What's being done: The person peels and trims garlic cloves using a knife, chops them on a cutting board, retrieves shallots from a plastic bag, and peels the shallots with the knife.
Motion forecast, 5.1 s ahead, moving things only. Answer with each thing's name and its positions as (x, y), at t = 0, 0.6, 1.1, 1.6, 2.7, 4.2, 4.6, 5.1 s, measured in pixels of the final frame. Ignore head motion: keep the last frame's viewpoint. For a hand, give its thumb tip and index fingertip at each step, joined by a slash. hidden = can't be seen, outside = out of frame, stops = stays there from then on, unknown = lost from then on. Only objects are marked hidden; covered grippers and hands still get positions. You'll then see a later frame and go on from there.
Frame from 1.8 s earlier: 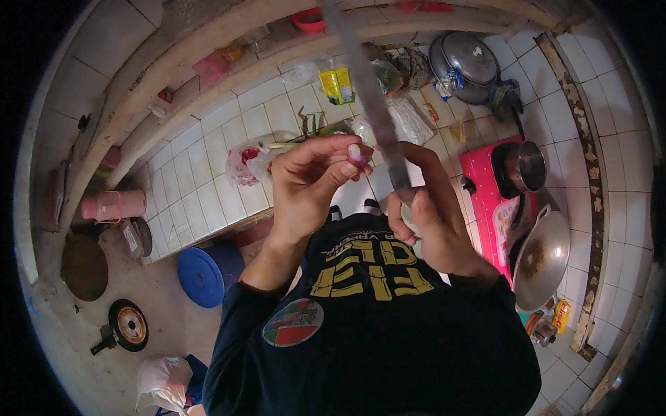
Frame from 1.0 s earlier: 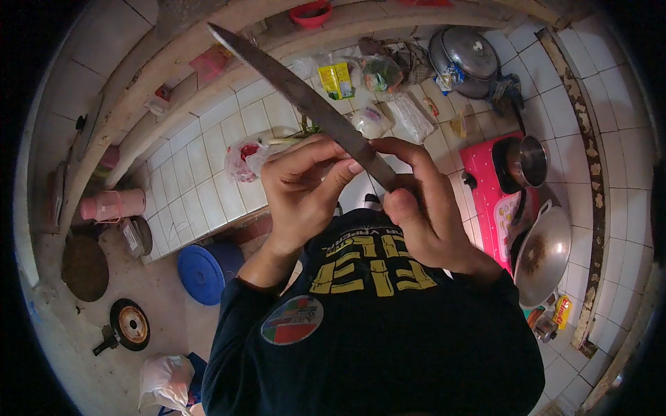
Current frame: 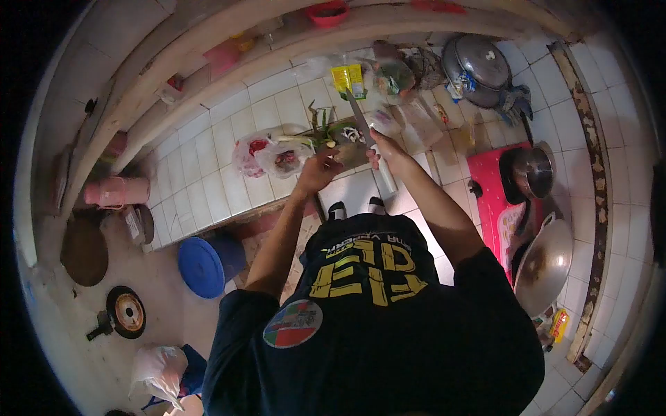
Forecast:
large kitchen knife with white handle: (367, 135) (362, 130) (369, 127) (370, 126) (365, 150) (335, 150) (367, 119) (352, 114)
small purple shallot: hidden hidden hidden hidden (349, 141) hidden (373, 151) (378, 155)
left hand: (340, 167)/(336, 151) (349, 160)/(353, 132) (353, 157)/(359, 129) (355, 156)/(351, 132) (346, 140)/(353, 129) (360, 161)/(358, 142) (370, 163)/(367, 142) (372, 165)/(372, 145)
right hand: (371, 129)/(368, 139) (366, 129)/(365, 140) (373, 125)/(368, 136) (375, 126)/(364, 136) (370, 145)/(364, 159) (386, 188)/(381, 145) (410, 187)/(394, 147) (409, 187)/(396, 147)

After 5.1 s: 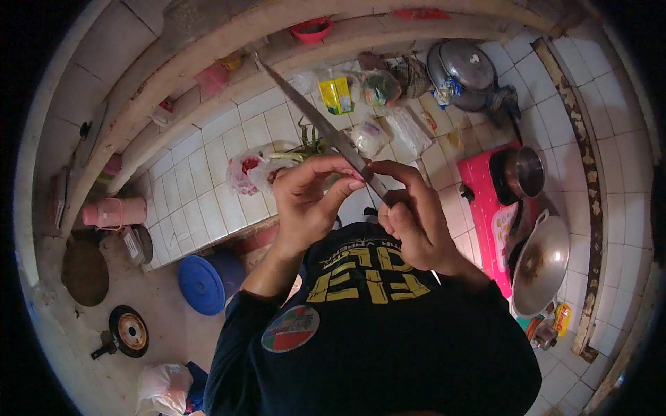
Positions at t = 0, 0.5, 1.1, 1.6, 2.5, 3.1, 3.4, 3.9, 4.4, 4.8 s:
large kitchen knife with white handle: (333, 137) (331, 151) (355, 131) (364, 138) (374, 124) (324, 168) (319, 161) (364, 124) (326, 151) (352, 143)
small purple shallot: (360, 175) (364, 168) (367, 170) (365, 171) (357, 169) (360, 167) (358, 166) (356, 166) (352, 167) (349, 159)
left hand: (356, 184)/(354, 165) (357, 184)/(355, 165) (366, 184)/(363, 156) (364, 184)/(361, 157) (352, 175)/(359, 155) (349, 173)/(344, 146) (344, 173)/(346, 150) (365, 183)/(344, 129) (361, 178)/(335, 128) (356, 169)/(327, 110)
right hand: (390, 204)/(377, 165) (395, 215)/(380, 166) (402, 203)/(378, 169) (409, 203)/(385, 164) (415, 196)/(381, 165) (388, 220)/(383, 165) (383, 221)/(375, 168) (396, 206)/(377, 164) (383, 213)/(370, 166) (386, 190)/(364, 157)

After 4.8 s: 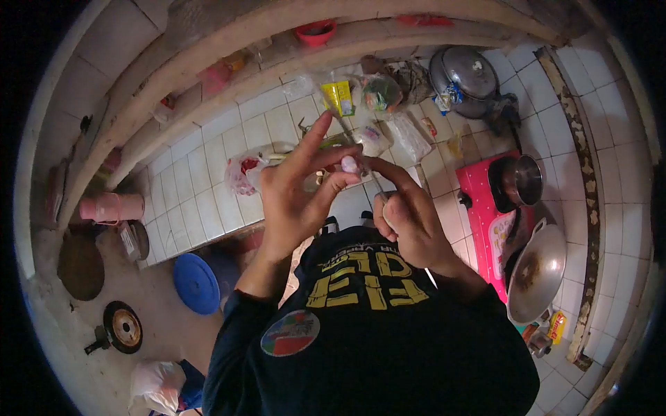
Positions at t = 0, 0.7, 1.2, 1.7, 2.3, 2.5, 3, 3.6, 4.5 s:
large kitchen knife with white handle: (354, 149) (356, 146) (353, 149) (321, 139) (299, 188) (312, 170) (308, 165) (304, 181) (318, 159)
small purple shallot: (350, 164) (317, 175) (316, 175) (322, 162) (335, 177) (338, 181) (342, 191) (346, 200) (345, 189)
left hand: (356, 175)/(329, 115) (327, 185)/(320, 169) (327, 185)/(321, 170) (324, 169)/(319, 155) (333, 180)/(308, 137) (343, 190)/(309, 140) (350, 203)/(312, 150) (351, 210)/(315, 164) (350, 200)/(311, 152)
right hand: (386, 197)/(364, 163) (359, 143)/(355, 155) (357, 147)/(356, 156) (347, 162)/(337, 155) (364, 219)/(349, 172) (372, 217)/(357, 174) (382, 233)/(360, 184) (382, 243)/(362, 197) (385, 227)/(361, 186)

